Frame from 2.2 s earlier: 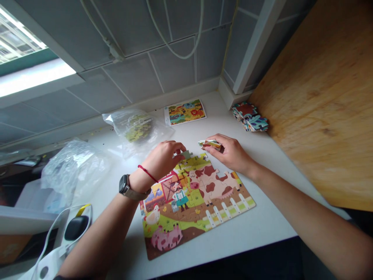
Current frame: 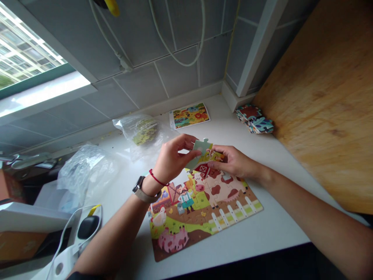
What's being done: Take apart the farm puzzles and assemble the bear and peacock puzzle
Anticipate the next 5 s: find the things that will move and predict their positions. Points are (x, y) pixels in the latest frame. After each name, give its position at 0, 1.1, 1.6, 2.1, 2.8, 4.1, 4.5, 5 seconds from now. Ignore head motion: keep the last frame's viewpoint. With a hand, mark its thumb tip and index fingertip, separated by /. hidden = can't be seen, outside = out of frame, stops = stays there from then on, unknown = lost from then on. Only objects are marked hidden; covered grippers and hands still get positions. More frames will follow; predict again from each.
stack of farm puzzle pieces: (217, 156) (217, 157) (214, 147) (211, 150) (211, 153) stops
pale green and red puzzle section: (200, 156) (208, 156) (208, 148) hidden hidden hidden hidden hidden
red barn puzzle section: (158, 178) (158, 178) (158, 178) (158, 178) (158, 178) (151, 192) (151, 196) (151, 197)
left hand: (201, 153)/(196, 146) (206, 155)/(202, 150) (206, 152)/(201, 151) (205, 153)/(199, 154) (159, 193)/(154, 165) (146, 186)/(143, 185) (148, 192)/(144, 190) (152, 188)/(146, 186)
right hand: (206, 166)/(202, 158) (211, 163)/(201, 157) (210, 155)/(209, 143) (208, 154)/(204, 148) (210, 157)/(206, 150) stops

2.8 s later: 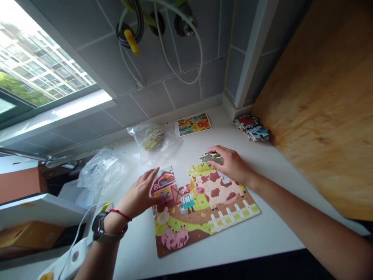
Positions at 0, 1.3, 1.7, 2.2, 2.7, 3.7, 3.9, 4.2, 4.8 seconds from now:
stack of farm puzzle pieces: (210, 158) (211, 159) (211, 159) (210, 159) (213, 152) (215, 152) (215, 151) (217, 145) (216, 149)
red barn puzzle section: (164, 179) (157, 189) (156, 192) (156, 193) (194, 164) (203, 157) (206, 152) (211, 152) hidden
left hand: (163, 194)/(160, 168) (153, 185)/(150, 184) (154, 189)/(151, 188) (158, 186)/(152, 186) (196, 159)/(186, 157) (208, 150)/(202, 149) (207, 149)/(201, 149) (207, 153)/(205, 152) (202, 146)/(202, 144)
right hand: (209, 161)/(206, 155) (209, 162)/(206, 156) (209, 162)/(206, 157) (209, 163)/(206, 157) (212, 151)/(207, 147) (207, 157)/(208, 150) (207, 155)/(209, 147) (216, 143)/(217, 137) (214, 145)/(215, 139)

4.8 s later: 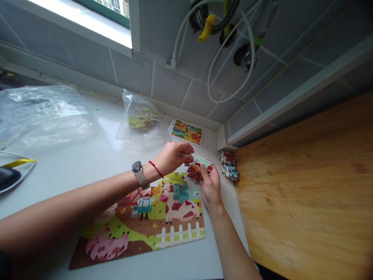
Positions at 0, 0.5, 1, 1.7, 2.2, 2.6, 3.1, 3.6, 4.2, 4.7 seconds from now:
stack of farm puzzle pieces: (201, 167) (198, 171) (209, 163) (203, 165) (201, 168) (206, 167) (205, 167) (193, 171) (198, 166) (198, 166)
teal-backed puzzle piece: (181, 193) (181, 193) (181, 193) hidden hidden hidden (195, 184) (193, 166) hidden hidden
left hand: (192, 158)/(192, 156) (196, 163)/(198, 165) (192, 173)/(195, 167) (194, 185)/(197, 185) (191, 172)/(202, 171) (199, 201)/(197, 187) (193, 186)/(197, 183) (192, 172)/(190, 162) (171, 185)/(175, 171) (171, 179)/(176, 174)
right hand: (202, 163)/(203, 158) (207, 164)/(198, 159) (206, 163)/(210, 156) (198, 165)/(204, 156) (212, 161)/(201, 157) (211, 160)/(211, 156) (209, 161)/(209, 155) (197, 166)/(197, 157) (196, 168)/(199, 156) (194, 169)/(199, 158)

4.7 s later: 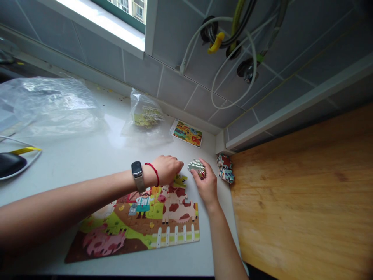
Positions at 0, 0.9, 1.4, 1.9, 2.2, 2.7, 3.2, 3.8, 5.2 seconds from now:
assembled farm puzzle: (145, 215) (158, 196) (158, 195) (158, 196) (159, 194) (159, 195) (159, 195) (159, 200) (159, 200)
green and cow-print puzzle pieces: hidden (185, 169) (185, 165) (182, 167) (181, 166) (181, 169) (179, 174) (187, 167) (186, 160)
left hand: (171, 177)/(176, 173) (185, 167)/(188, 166) (185, 168)/(186, 162) (173, 175)/(181, 164) (175, 175)/(184, 166) (171, 178)/(181, 170) (168, 182)/(172, 175) (188, 171)/(186, 168) (191, 156)/(188, 156)
right hand: (193, 169)/(198, 159) (203, 165)/(205, 157) (192, 169)/(195, 158) (194, 170)/(197, 159) (199, 167)/(202, 158) (191, 170)/(195, 159) (191, 170)/(195, 159) (194, 169)/(198, 156) (197, 166)/(204, 157)

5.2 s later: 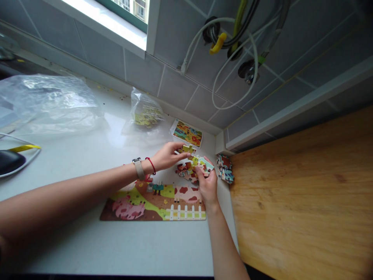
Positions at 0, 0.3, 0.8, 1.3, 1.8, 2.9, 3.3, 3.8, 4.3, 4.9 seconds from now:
stack of farm puzzle pieces: (202, 166) (205, 165) (200, 167) (197, 166) (197, 165) (195, 164) (193, 165) (191, 169) (190, 170) (209, 167)
green and cow-print puzzle pieces: (186, 159) (190, 166) (190, 169) hidden hidden hidden hidden hidden hidden hidden
left hand: (191, 155)/(188, 156) (189, 168)/(184, 167) (188, 174)/(185, 168) (188, 176)/(185, 165) (186, 170)/(185, 159) (190, 166)/(187, 156) (188, 169)/(189, 153) (182, 178)/(195, 155) (184, 186)/(193, 156) (157, 180)/(163, 152)
right hand: (197, 166)/(204, 157) (204, 165)/(210, 156) (201, 166)/(206, 156) (202, 165)/(206, 155) (204, 165)/(206, 156) (200, 166)/(201, 156) (206, 168)/(198, 156) (182, 174)/(193, 159) (183, 175)/(192, 160) (205, 165)/(209, 159)

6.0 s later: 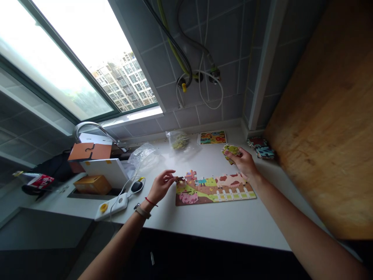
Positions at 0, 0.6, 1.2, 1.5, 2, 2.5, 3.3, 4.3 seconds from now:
stack of farm puzzle pieces: (231, 152) (232, 152) (228, 153) (227, 153) (228, 153) (228, 154) (228, 155) (206, 181)
bunch of pig and barn puzzle pieces: (181, 182) (182, 176) (181, 188) (182, 193) (183, 196) (183, 197) (185, 197) (188, 197)
left hand: (176, 178)/(176, 174) (181, 178)/(181, 171) (180, 189)/(180, 182) (182, 209)/(186, 181) (177, 202)/(187, 188) (179, 203)/(184, 190) (190, 201)/(191, 190) (193, 202)/(192, 198)
right hand: (224, 151)/(228, 149) (225, 151)/(229, 149) (222, 151)/(227, 150) (221, 151)/(227, 149) (222, 152)/(226, 149) (222, 153)/(226, 151) (221, 153)/(225, 151) (204, 183)/(199, 180)

